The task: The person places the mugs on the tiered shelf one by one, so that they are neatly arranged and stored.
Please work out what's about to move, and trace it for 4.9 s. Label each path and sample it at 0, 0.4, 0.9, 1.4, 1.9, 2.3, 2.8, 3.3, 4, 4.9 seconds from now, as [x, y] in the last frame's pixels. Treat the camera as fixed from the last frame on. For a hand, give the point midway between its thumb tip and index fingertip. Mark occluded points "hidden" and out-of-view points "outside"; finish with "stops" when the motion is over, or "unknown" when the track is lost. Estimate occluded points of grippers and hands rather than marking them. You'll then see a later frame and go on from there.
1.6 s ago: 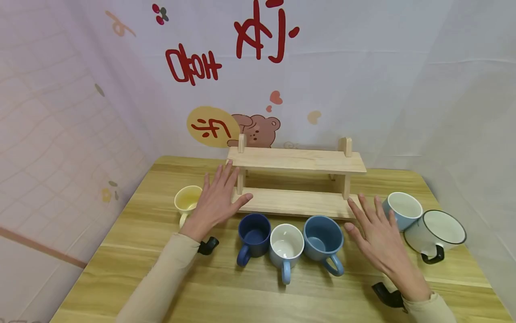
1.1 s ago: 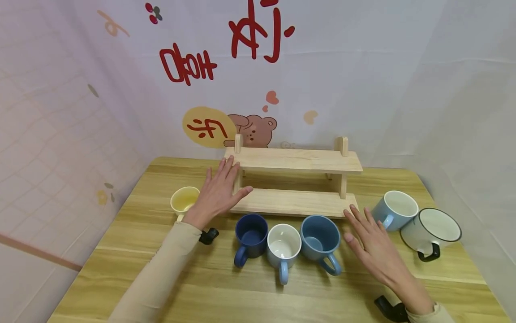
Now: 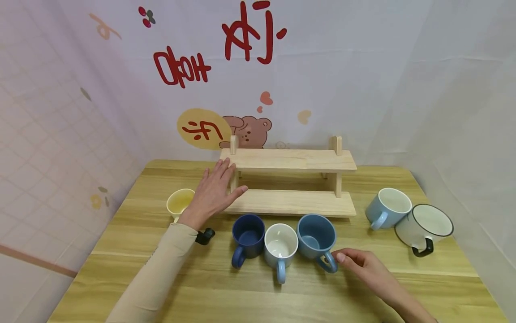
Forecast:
large teal blue mug: [316, 237] [316, 237] [318, 235] [330, 222] [338, 197] [340, 176] [338, 154] [333, 145] [327, 143] [325, 142]
right hand: [335, 258] [328, 263] [333, 261] [348, 250] [357, 229] [356, 208] [346, 180] [339, 163] [331, 155] [324, 154]

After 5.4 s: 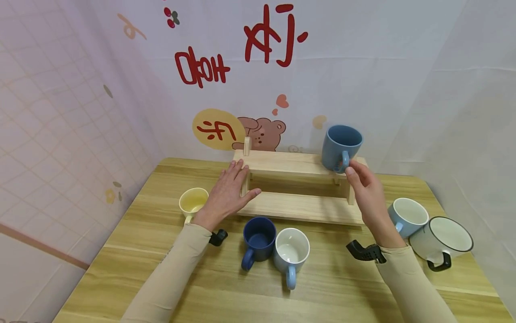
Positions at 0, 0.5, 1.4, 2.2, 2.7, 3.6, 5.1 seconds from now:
right hand: [348, 165] [358, 190] [334, 242] [317, 269] [306, 279] [290, 284] [316, 271]

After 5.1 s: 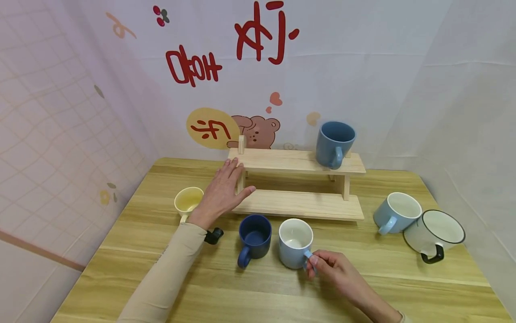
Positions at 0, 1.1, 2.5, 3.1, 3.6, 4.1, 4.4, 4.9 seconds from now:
light blue mug with white inside: [295, 243] [307, 191] [302, 145] stops
right hand: [311, 267] [319, 217] [305, 160] [301, 153] [300, 151] [299, 151] [298, 158] [306, 183]

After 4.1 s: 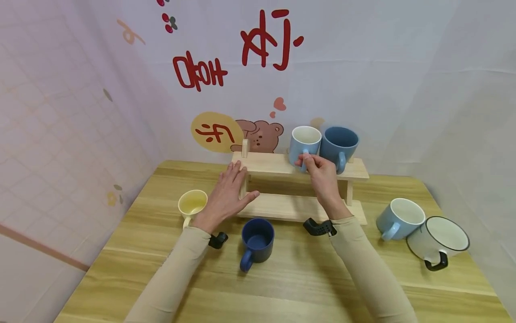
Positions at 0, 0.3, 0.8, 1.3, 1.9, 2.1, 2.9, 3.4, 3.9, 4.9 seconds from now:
pale yellow mug: [193, 206] [193, 206] [193, 206] [193, 206] [193, 206] [193, 206] [195, 209] [195, 211] [193, 207] [222, 175]
left hand: [251, 181] [251, 183] [243, 198] [206, 209] [177, 217] [177, 220] [187, 226] [189, 229] [186, 225] [214, 196]
right hand: [302, 156] [301, 162] [309, 188] [332, 214] [341, 228] [342, 229] unknown

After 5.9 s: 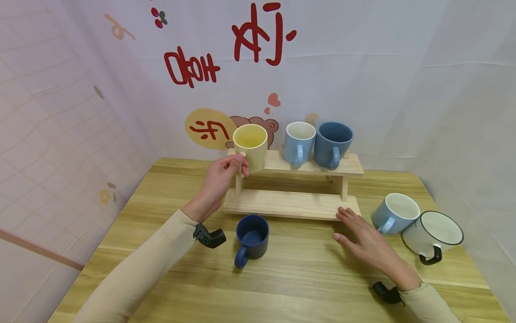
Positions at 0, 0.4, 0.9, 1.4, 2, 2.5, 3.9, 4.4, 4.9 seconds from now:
pale yellow mug: [251, 147] [257, 145] [261, 145] stops
left hand: [245, 161] [253, 157] [258, 155] [261, 152] [263, 152] [251, 152] [225, 213] [229, 236] [236, 251]

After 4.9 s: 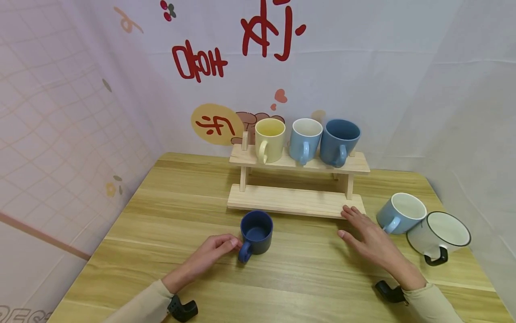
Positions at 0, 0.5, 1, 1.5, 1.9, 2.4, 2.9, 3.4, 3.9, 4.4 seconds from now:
navy blue mug: [256, 231] [257, 232] [255, 230] [252, 219] [250, 202] [251, 192] [252, 186] [254, 184] stops
left hand: [240, 246] [248, 254] [242, 252] [237, 239] [237, 223] [241, 211] [246, 204] [252, 201] [257, 201] [258, 200]

